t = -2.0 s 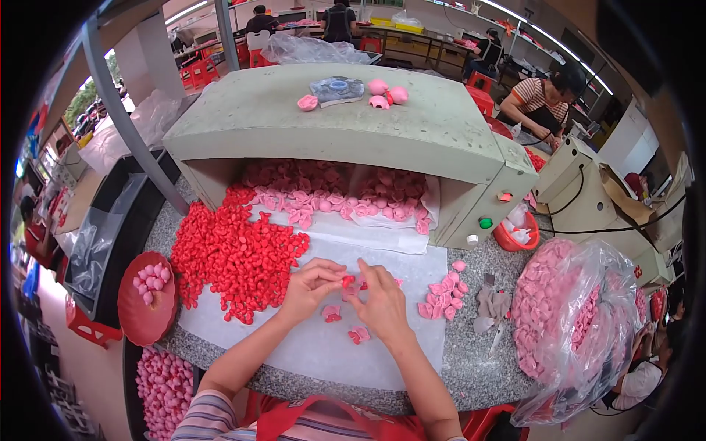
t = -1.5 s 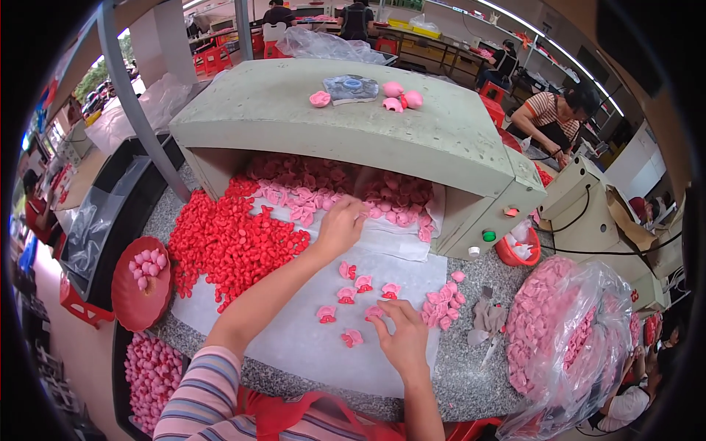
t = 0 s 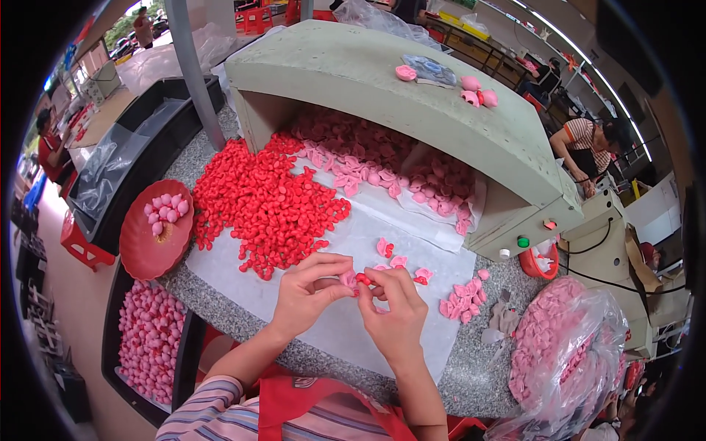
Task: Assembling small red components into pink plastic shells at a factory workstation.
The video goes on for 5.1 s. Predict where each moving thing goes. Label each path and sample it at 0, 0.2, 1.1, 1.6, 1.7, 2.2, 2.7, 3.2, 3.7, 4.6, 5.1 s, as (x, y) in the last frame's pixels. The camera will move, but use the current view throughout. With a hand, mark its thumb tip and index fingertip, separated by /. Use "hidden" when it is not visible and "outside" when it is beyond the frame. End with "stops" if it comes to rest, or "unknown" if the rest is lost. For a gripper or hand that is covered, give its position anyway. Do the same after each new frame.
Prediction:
pink plastic shell: (349, 279) (346, 281) (372, 294) (369, 304) (365, 302) (374, 304) (413, 291) (408, 284) (412, 289) stops
small red component: (363, 279) (356, 289) (378, 300) (373, 306) (372, 299) (378, 307) (411, 295) (407, 289) (411, 296) stops
pink plastic shell: hidden hidden hidden hidden hidden hidden hidden (398, 190) (294, 255) (352, 285) (362, 292)
left hand: (346, 290)/(350, 264) (345, 288)/(348, 267) (361, 291)/(361, 291) (359, 292)/(358, 294) (361, 287)/(364, 292) (368, 295)/(365, 298) (423, 199)/(424, 192) (397, 188)/(401, 179) (276, 253)/(293, 239) (339, 278)/(356, 264) (352, 283)/(364, 289)
right hand: (370, 284)/(372, 270) (361, 294)/(362, 278) (364, 312)/(386, 279) (359, 308)/(376, 304) (357, 311)/(374, 304) (359, 311)/(378, 307) (402, 298)/(412, 284) (404, 294)/(410, 282) (338, 241)/(339, 228) (372, 292)/(368, 275) (367, 303)/(373, 284)

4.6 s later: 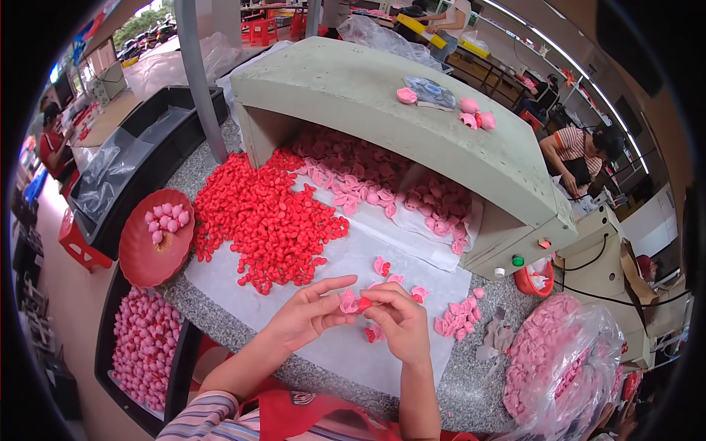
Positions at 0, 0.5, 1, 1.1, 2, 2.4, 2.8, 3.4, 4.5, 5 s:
pink plastic shell: (349, 301) (358, 308) (363, 307) (363, 313) (365, 308) (358, 308) (353, 305) (360, 272) stops
small red component: (364, 303) (368, 308) (372, 312) (371, 317) (373, 312) (366, 312) (359, 307) (366, 276) stops
pink plastic shell: hidden hidden hidden hidden hidden hidden hidden hidden (379, 266) (377, 308)
small red component: hidden hidden hidden hidden hidden hidden hidden hidden (415, 316) (404, 326)
left hand: (336, 294)/(353, 281) (348, 299)/(360, 306) (359, 311)/(365, 301) (359, 313)/(366, 303) (361, 312)/(368, 301) (356, 315)/(361, 302) (351, 308)/(354, 297) (346, 307)/(359, 276) (370, 257)/(376, 252) (368, 309)/(376, 282)
right hand: (369, 308)/(365, 292) (363, 319)/(369, 301) (361, 318)/(373, 306) (360, 321)/(374, 309) (367, 316)/(379, 308) (360, 316)/(371, 311) (363, 315)/(367, 296) (319, 252)/(319, 248) (413, 314)/(413, 303) (396, 333)/(402, 317)

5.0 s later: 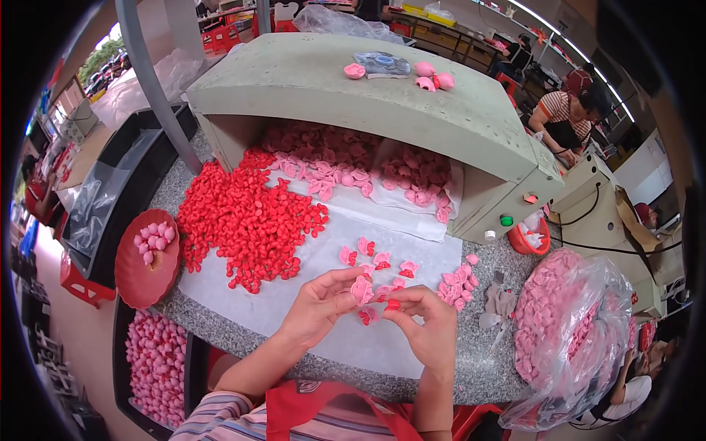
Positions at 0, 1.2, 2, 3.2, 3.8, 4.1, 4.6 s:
pink plastic shell: (362, 290) (362, 294) (397, 245) hidden (393, 245) stops
small red component: (393, 304) (371, 299) (401, 249) hidden (393, 251) stops
pink plastic shell: hidden hidden hidden (301, 253) (347, 273) (354, 279) (356, 286)
small red component: hidden hidden hidden (333, 223) (358, 281) (365, 284) (365, 292)
left hand: (353, 292)/(359, 264) (358, 296)/(362, 287) (391, 232)/(388, 216) (287, 257)/(300, 231) (343, 279)/(346, 257) (350, 280)/(356, 269) (353, 292)/(356, 280)
right hand: (386, 312)/(390, 296) (360, 303)/(372, 295) (395, 254)/(403, 251) (341, 236)/(338, 224) (360, 294)/(359, 269) (361, 292)/(363, 269) (353, 299)/(365, 287)

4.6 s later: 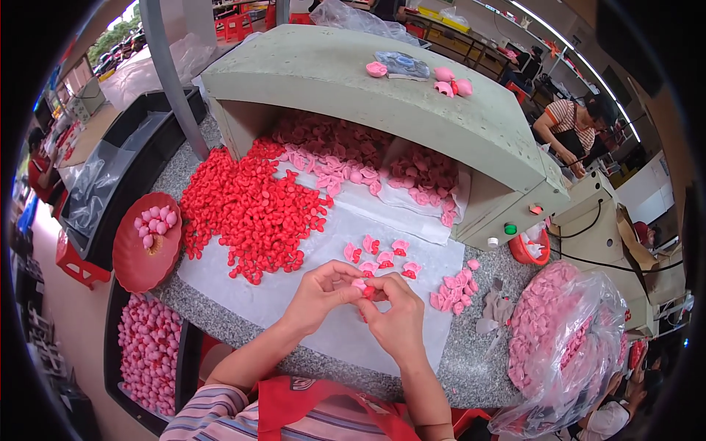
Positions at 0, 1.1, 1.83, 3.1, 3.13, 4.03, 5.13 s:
pink plastic shell: (360, 284) (332, 271) hidden hidden hidden (329, 273) (329, 273)
small red component: (368, 291) (338, 273) hidden hidden hidden (337, 275) (337, 275)
pink plastic shell: hidden hidden hidden (354, 271) (356, 270) (354, 300) (357, 305)
small red component: hidden hidden (427, 278) hidden hidden (364, 305) (362, 303)
left hand: (356, 290)/(360, 279) (329, 280)/(330, 274) (421, 200)/(419, 194) (352, 276)/(366, 279) (353, 277)/(365, 280) (347, 303)/(355, 288) (349, 297)/(353, 293)
right hand: (356, 298)/(368, 286) (328, 225)/(326, 216) (425, 277)/(426, 271) (368, 293)/(372, 276) (369, 292)/(373, 275) (352, 317)/(367, 299) (356, 312)/(369, 302)

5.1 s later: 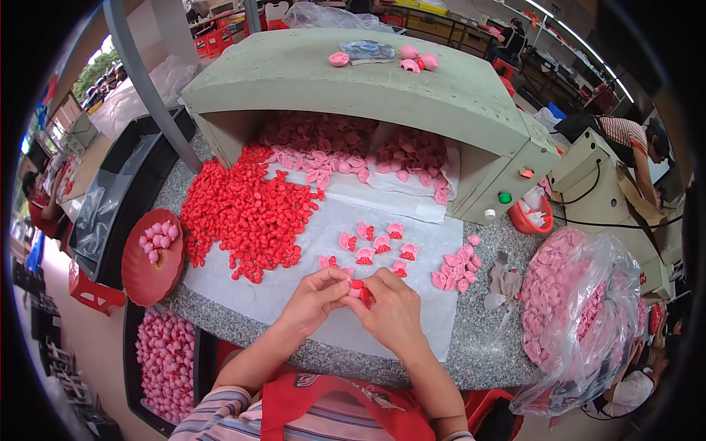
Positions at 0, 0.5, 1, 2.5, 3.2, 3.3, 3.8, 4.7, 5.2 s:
pink plastic shell: (354, 290) (350, 290) (346, 301) hidden hidden hidden (346, 219) stops
small red component: (360, 288) (360, 292) (356, 304) (354, 221) stops
pink plastic shell: hidden hidden hidden hidden (275, 250) (271, 259) (321, 263) (346, 286) (355, 299)
small red component: hidden hidden hidden hidden hidden (323, 195) (358, 261) (354, 289) (365, 302)
left hand: (346, 283)/(349, 278) (349, 294)/(348, 283) (344, 298)/(343, 291) (378, 180)/(380, 173) (265, 246)/(278, 228) (261, 255)/(278, 238) (304, 260)/(324, 245) (334, 269)/(347, 275) (349, 300)/(355, 287)
right hand: (354, 297)/(366, 286) (349, 295)/(362, 284) (345, 304)/(356, 298) (376, 289)/(381, 278) (327, 195)/(332, 190) (331, 195)/(334, 189) (356, 274)/(353, 247) (350, 297)/(352, 276) (346, 307)/(361, 296)

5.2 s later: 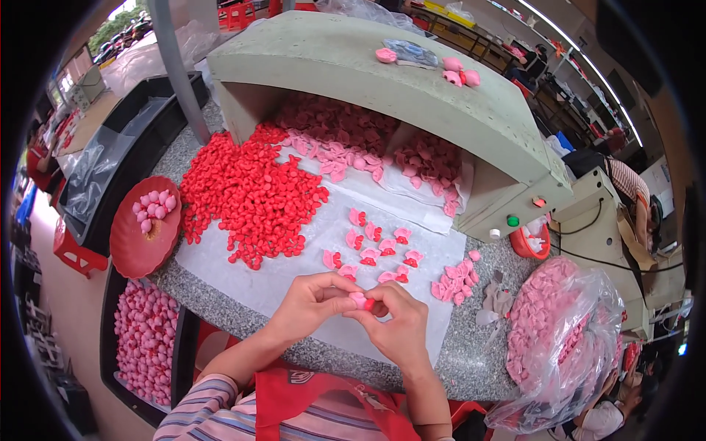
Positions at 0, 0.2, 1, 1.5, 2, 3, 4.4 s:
pink plastic shell: (359, 300) (351, 311) (366, 311) (374, 302) (383, 307) (345, 281) (376, 310)
small red component: (368, 304) (359, 318) (369, 317) (370, 310) (377, 314) (340, 290) (378, 316)
handful of pink plastic shells: hidden hidden hidden hidden (582, 335) (588, 296) (473, 268)
left hand: (352, 301)/(359, 287) (349, 309)/(355, 300) (361, 307)/(368, 299) (361, 297)/(376, 287) (365, 298)/(383, 288) (331, 277)/(346, 267) (366, 298)/(377, 288)
right hand: (348, 307)/(365, 297) (348, 314)/(365, 309) (364, 314)/(377, 310) (393, 334)/(415, 315) (572, 328)/(581, 326) (581, 290)/(579, 290) (378, 320)/(391, 303)

